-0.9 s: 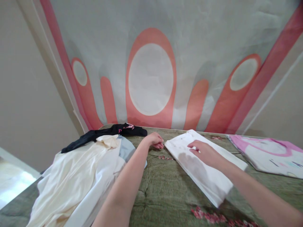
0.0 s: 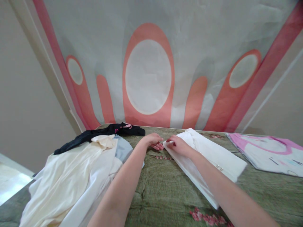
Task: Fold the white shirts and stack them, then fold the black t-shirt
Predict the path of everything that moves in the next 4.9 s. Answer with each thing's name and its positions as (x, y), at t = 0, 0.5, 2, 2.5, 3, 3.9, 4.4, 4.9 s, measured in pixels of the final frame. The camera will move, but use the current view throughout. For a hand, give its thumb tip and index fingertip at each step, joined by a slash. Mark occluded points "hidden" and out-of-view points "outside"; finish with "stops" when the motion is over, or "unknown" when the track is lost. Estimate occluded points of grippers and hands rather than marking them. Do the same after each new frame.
left hand: (164, 140)/(164, 144) (168, 141)/(170, 139) (171, 144)/(172, 142) (169, 146)/(172, 141) (165, 144)/(165, 139) (166, 144)/(165, 144) (170, 142)/(169, 141) (172, 139)/(172, 134)
right hand: (169, 145)/(167, 144) (171, 138)/(170, 139) (172, 141)/(170, 134) (172, 143)/(169, 142) (176, 143)/(171, 142) (174, 143)/(170, 140) (174, 145)/(170, 134) (178, 141)/(176, 140)

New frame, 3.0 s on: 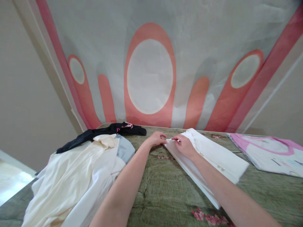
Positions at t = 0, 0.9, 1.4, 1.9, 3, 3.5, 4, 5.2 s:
left hand: (167, 143)/(167, 139) (168, 144)/(166, 144) (172, 142)/(170, 140) (173, 139)/(174, 134) (177, 131)/(179, 139) (172, 131)/(174, 136) (170, 142)/(172, 134) (171, 140)/(173, 136)
right hand: (177, 142)/(172, 141) (176, 143)/(171, 139) (175, 144)/(171, 133) (179, 141)/(177, 140) (177, 145)/(173, 142) (176, 146)/(170, 139) (177, 147)/(171, 147) (217, 160)/(211, 153)

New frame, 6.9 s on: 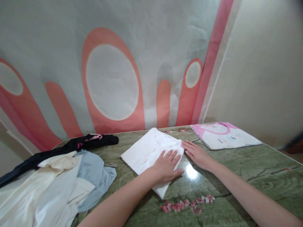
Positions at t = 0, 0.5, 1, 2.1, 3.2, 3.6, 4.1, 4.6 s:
folded white shirt with pearl buttons: (153, 156) (154, 158) (158, 159) (160, 158) (180, 152) stops
left hand: (184, 171)/(182, 156) (170, 155)/(170, 146) unknown
right hand: (187, 151)/(181, 145) (183, 156)/(179, 147) (179, 162)/(176, 152) (172, 186)/(166, 165) (199, 149)/(190, 145) (171, 180)/(162, 166) (170, 182)/(163, 168) (177, 185)/(176, 181)

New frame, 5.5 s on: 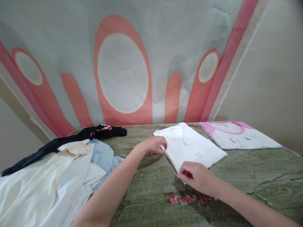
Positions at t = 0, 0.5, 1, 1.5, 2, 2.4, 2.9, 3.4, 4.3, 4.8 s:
folded white shirt with pearl buttons: (190, 148) (190, 147) (179, 147) (178, 146) (173, 147) (173, 147) (173, 146) (172, 146) (160, 151) (159, 149)
left hand: (164, 152)/(167, 150) (171, 160)/(172, 151) (157, 147)/(161, 143) (187, 162)/(189, 157) (193, 172)/(190, 155) (204, 182)/(202, 160) (207, 185)/(205, 165) (191, 171)/(193, 158) (182, 177)/(187, 164) (173, 173)/(182, 164)
right hand: (181, 174)/(184, 177) (185, 170)/(179, 170) (204, 147)/(199, 145) (199, 151)/(196, 147) (199, 149)/(198, 151) (207, 148)/(196, 141) (206, 150)/(194, 144) (200, 152)/(189, 148) (189, 158)/(185, 146) (187, 164)/(188, 149)

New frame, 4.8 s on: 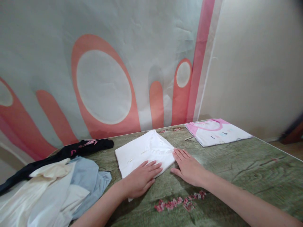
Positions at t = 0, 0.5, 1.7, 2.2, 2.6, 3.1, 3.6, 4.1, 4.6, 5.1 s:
folded white shirt with pearl buttons: (143, 158) (143, 157) (147, 161) (157, 170) (169, 177) (169, 175) (170, 175) (169, 172) stops
left hand: (157, 181)/(165, 170) (158, 183)/(161, 165) (127, 153)/(127, 148) (133, 176)/(125, 176) (144, 170)/(141, 170) (145, 145)/(144, 144) (144, 143)/(143, 144) (144, 142)/(143, 143) (143, 144)/(139, 142) (140, 148)/(139, 145)
right hand: (172, 169)/(173, 153) (173, 166)/(172, 156) (176, 152)/(177, 150) (180, 147)/(179, 145) (178, 139)/(176, 139) (176, 139)/(175, 140) (176, 139)/(176, 139) (177, 138)/(177, 138) (174, 138)/(173, 135) (155, 144)/(154, 142)

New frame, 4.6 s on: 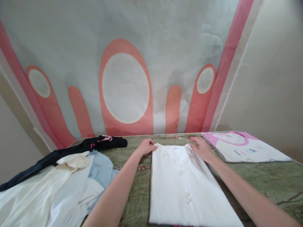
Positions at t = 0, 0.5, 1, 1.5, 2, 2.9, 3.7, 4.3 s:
folded white shirt with pearl buttons: (184, 183) (183, 183) (184, 183) (183, 179) (182, 179) (183, 176) (194, 183) (194, 186)
left hand: (157, 146)/(154, 144) (154, 150)/(153, 147) (157, 149)/(157, 144) (155, 145)/(158, 141) (161, 148)/(164, 143) (164, 150)/(164, 144) (163, 159)/(161, 152) (164, 171)/(170, 168)
right hand: (192, 145)/(191, 141) (170, 148)/(169, 146) (172, 148)/(169, 146) (171, 145)/(169, 145) (175, 145)/(170, 143) (173, 206)/(163, 180) (189, 194)/(182, 191) (179, 155)/(171, 154)

